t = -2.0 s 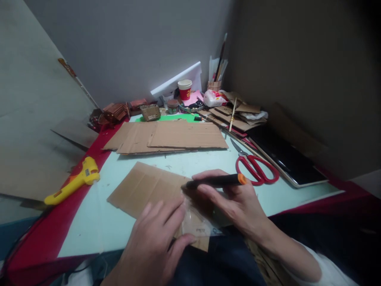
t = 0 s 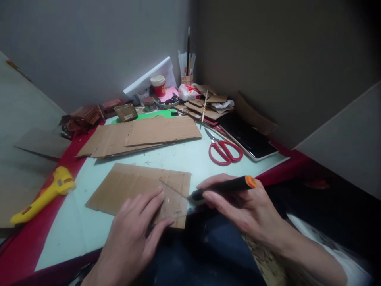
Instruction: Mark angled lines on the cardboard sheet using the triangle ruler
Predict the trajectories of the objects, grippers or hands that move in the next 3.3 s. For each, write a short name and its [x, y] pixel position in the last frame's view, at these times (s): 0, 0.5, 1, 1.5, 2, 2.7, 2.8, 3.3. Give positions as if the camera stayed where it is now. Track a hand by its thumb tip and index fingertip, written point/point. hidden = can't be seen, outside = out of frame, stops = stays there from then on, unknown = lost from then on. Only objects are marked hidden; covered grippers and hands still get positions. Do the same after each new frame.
black marker with orange end: [223, 188] [248, 195] [212, 204] [211, 204] [214, 196] [207, 184] [204, 181] [207, 171]
clear plastic triangle ruler: [173, 202] [175, 202] [174, 210] [177, 215] [181, 215] [178, 205] [177, 202] [184, 196]
rectangular brown cardboard sheet: [142, 192] [142, 192] [142, 192] [142, 192] [142, 192] [143, 183] [143, 183] [145, 185]
left hand: [168, 217]/[166, 197] [167, 216]/[166, 196] [161, 224]/[163, 207] [158, 226]/[166, 213] [157, 228]/[162, 215] [135, 211]/[143, 198] [133, 214]/[143, 200] [131, 218]/[146, 201]
right hand: [207, 195]/[201, 194] [222, 197]/[215, 191] [208, 212]/[196, 207] [212, 215]/[197, 211] [216, 211]/[197, 207] [208, 196]/[193, 196] [212, 194]/[195, 194] [220, 193]/[201, 185]

